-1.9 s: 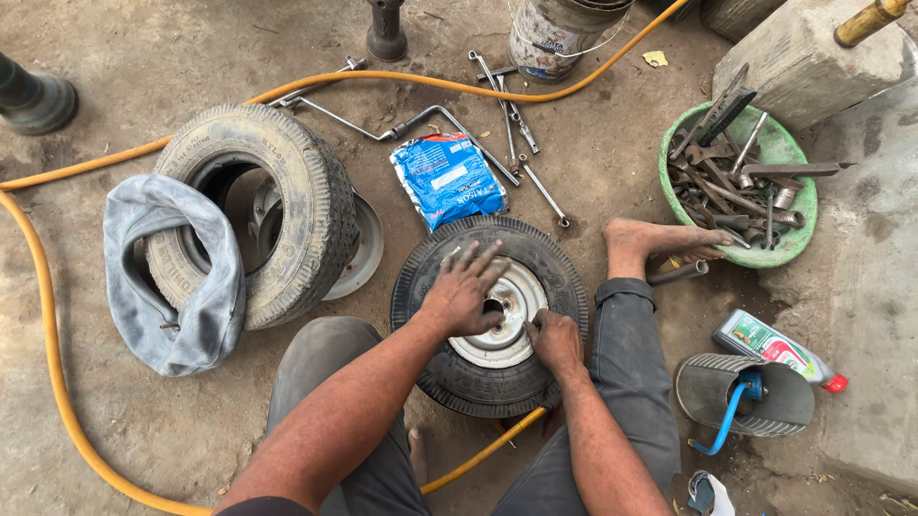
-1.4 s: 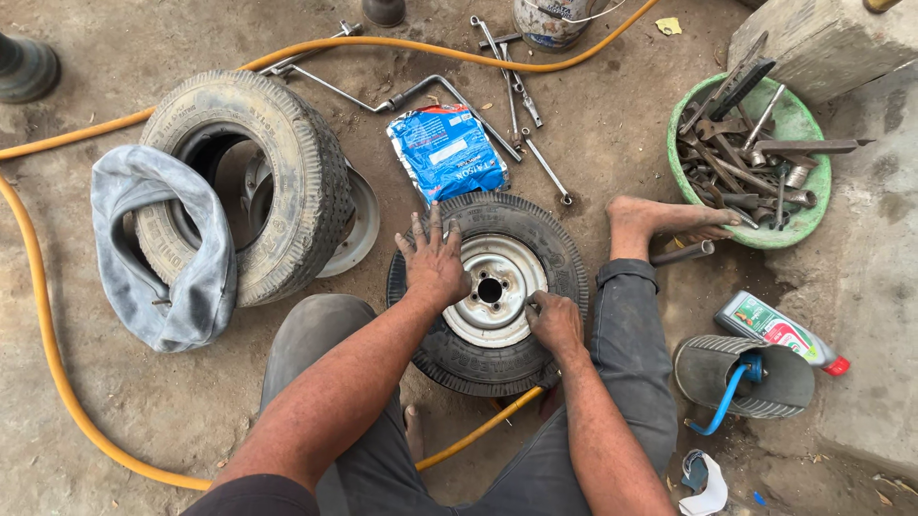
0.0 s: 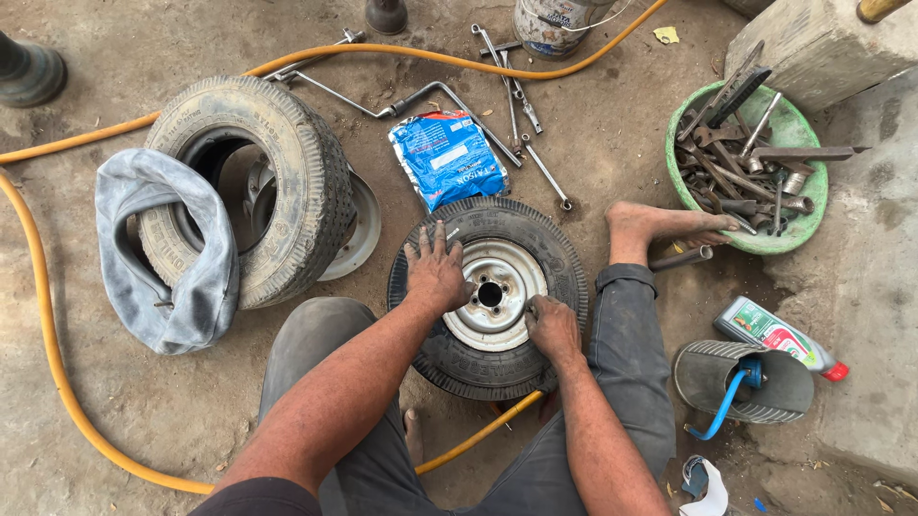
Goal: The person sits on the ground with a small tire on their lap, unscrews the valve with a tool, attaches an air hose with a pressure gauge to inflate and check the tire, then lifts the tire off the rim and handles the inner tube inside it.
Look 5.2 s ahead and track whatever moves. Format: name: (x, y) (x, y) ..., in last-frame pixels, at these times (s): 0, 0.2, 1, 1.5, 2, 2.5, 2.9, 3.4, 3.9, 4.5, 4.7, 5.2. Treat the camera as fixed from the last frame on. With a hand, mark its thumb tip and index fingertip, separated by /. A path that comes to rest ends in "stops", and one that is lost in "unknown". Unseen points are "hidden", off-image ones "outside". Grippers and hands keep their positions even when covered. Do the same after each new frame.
left hand: (472, 289)/(457, 245) (479, 293)/(464, 250) (516, 337)/(520, 308) (494, 315)/(495, 286) (487, 307)/(494, 281) (476, 321)/(469, 305) (489, 306)/(490, 294) (463, 297)/(485, 253) (461, 305)/(467, 287) (477, 334)/(472, 316) (488, 338)/(480, 319) (525, 311)/(520, 311)
right hand: (526, 314)/(533, 305) (526, 313)/(533, 302) (524, 312)/(531, 304) (526, 316)/(532, 305) (524, 312)/(531, 302) (524, 311)/(532, 300) (523, 312)/(532, 303) (523, 311)/(531, 302) (523, 311)/(530, 300) (545, 295)/(547, 293) (563, 299)/(579, 290) (563, 300)/(583, 285)

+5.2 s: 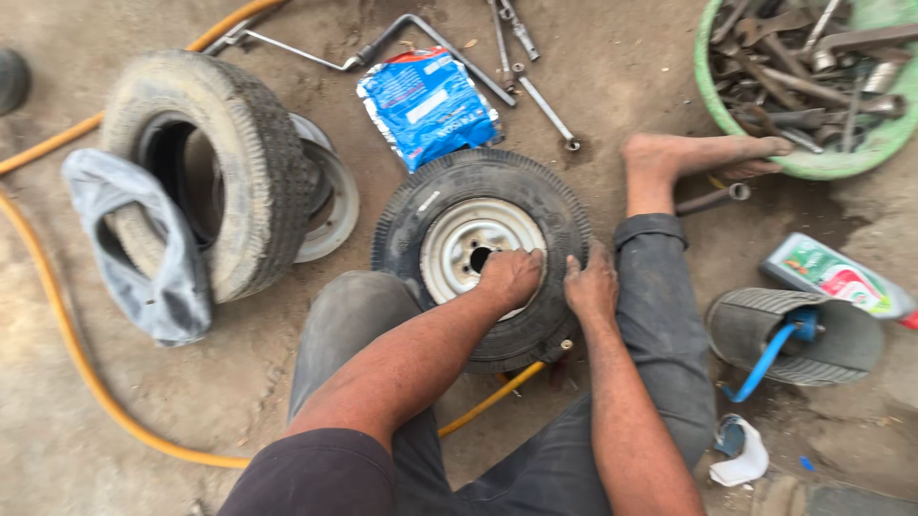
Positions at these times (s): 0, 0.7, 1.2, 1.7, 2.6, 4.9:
black tire on white rim: (482, 258) (479, 262) (479, 261) (482, 258) (474, 219) hidden
left hand: (529, 268)/(526, 268) (527, 281)/(520, 290) (509, 268)/(496, 260) (532, 253)/(500, 263) (449, 206)/(449, 209) unknown
right hand: (571, 253)/(594, 234) (568, 261)/(585, 249) (559, 244)/(597, 250) (562, 243)/(596, 246) (526, 291)/(566, 216) (540, 304)/(546, 291)

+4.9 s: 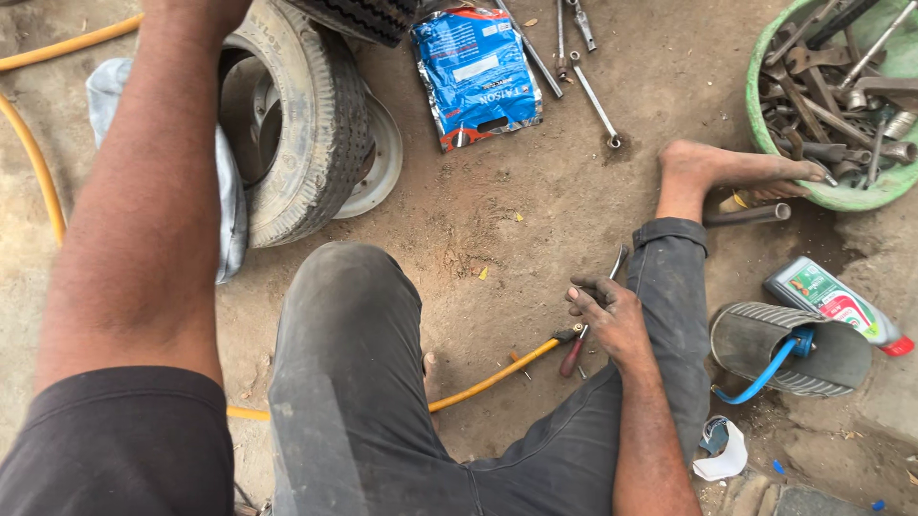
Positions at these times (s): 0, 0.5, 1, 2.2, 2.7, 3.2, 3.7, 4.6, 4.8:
worn dusty tire: (280, 122) (280, 122) (280, 122) (280, 122) (253, 107) (244, 99) (613, 178) (607, 216) (596, 198)
gray inner tube: (122, 122) (122, 122) (122, 122) (145, 293) (180, 284) stops
right hand: (571, 291)/(574, 279) (565, 292)/(571, 283) (564, 289)/(566, 278) (562, 290)/(565, 280) (572, 280)/(572, 272) (575, 273)/(570, 268) (696, 269)/(640, 226) (516, 241)/(496, 219) (465, 255)/(464, 216)

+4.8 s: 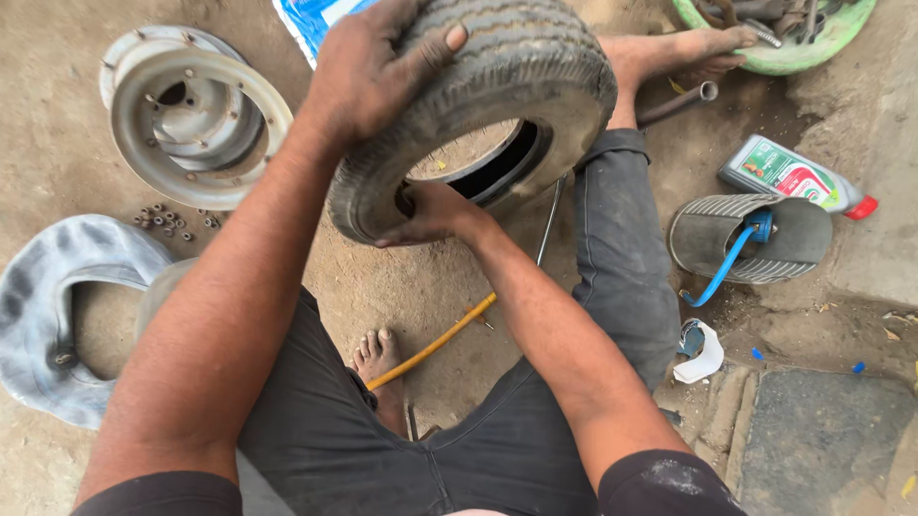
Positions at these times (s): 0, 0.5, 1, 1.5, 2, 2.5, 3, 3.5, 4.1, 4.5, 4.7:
worn dusty tire: (473, 122) (469, 113) (458, 115) (456, 109) (463, 128) (465, 125) (460, 117) (473, 113) (458, 106) (456, 120) (451, 115)
left hand: (462, 39)/(433, 2) (434, 10)/outside (408, 7)/outside (408, 14)/outside (410, 7)/(405, 37) (407, 9)/(405, 35) outside/(406, 7) (397, 2)/(392, 58) (388, 3)/(405, 27) (403, 3)/(401, 37) (404, 0)/(403, 40)
right hand: (375, 219)/(375, 175) (388, 242)/(393, 196) (376, 215)/(385, 169) (412, 151)/(396, 110) (439, 152)/(409, 123) (413, 176)/(399, 149) (426, 191)/(417, 140) (389, 236)/(396, 186) (427, 171)/(407, 129) (390, 256)/(393, 206) (392, 181)/(381, 148)

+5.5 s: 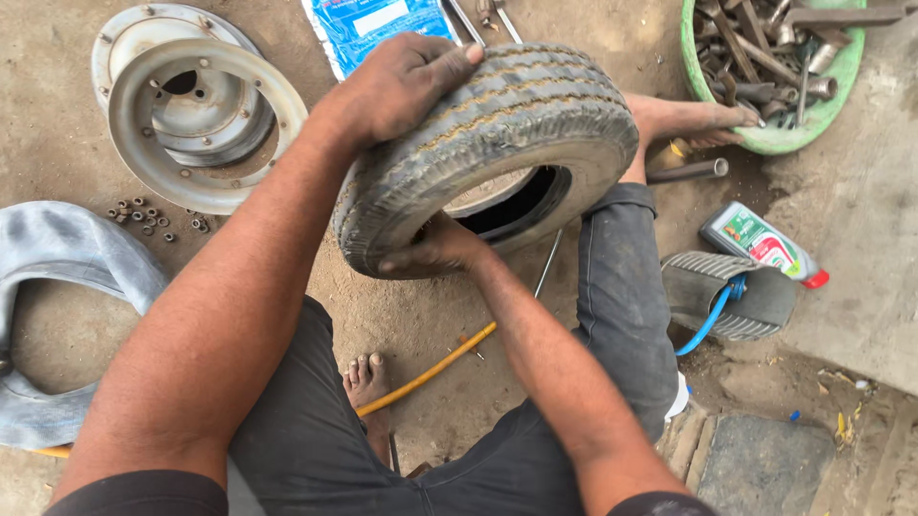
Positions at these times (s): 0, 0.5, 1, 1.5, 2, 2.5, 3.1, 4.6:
worn dusty tire: (485, 161) (488, 163) (501, 151) (502, 156) (477, 208) (425, 211) (512, 177) (509, 184)
left hand: (483, 54)/(469, 89) (478, 58)/(466, 83) (507, 139)/(506, 37) (508, 89)/(504, 46) (557, 204)/(542, 149) unknown
right hand: (403, 262)/(403, 200) (424, 221)/(403, 170) (393, 241)/(394, 175) (395, 238)/(395, 165) (409, 277)/(401, 238) (618, 228)/(587, 219) (719, 294)/(700, 214) (664, 237)/(626, 219)

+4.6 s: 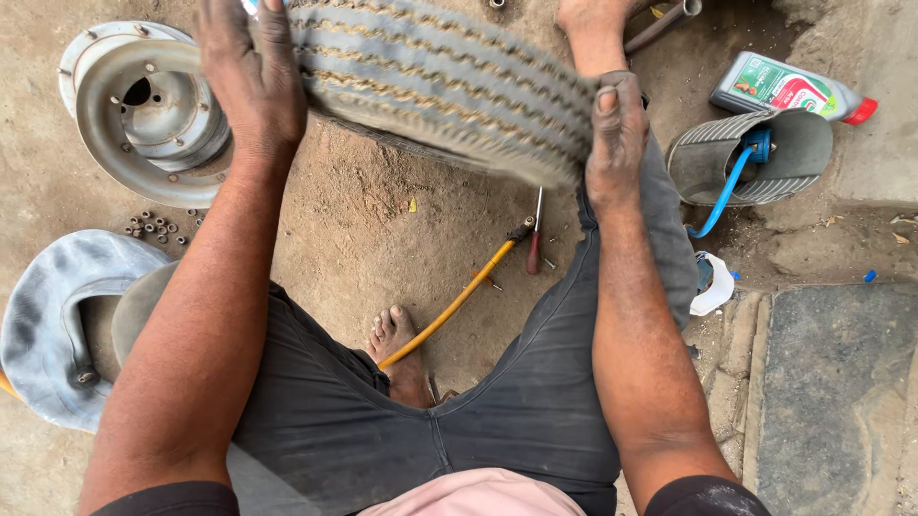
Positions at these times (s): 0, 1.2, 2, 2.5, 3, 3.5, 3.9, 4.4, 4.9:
worn dusty tire: (442, 86) hidden hidden (450, 179) (496, 202) (512, 154) (528, 105) (444, 103) (419, 153)
right hand: (621, 92)/(590, 93) (610, 98)/(567, 112) (583, 100)/(551, 119) (581, 91)/(545, 88) (565, 94)/(520, 102) (600, 148)/(563, 79) (601, 134)/(546, 91) (404, 251)/(438, 131) (393, 266)/(397, 204)

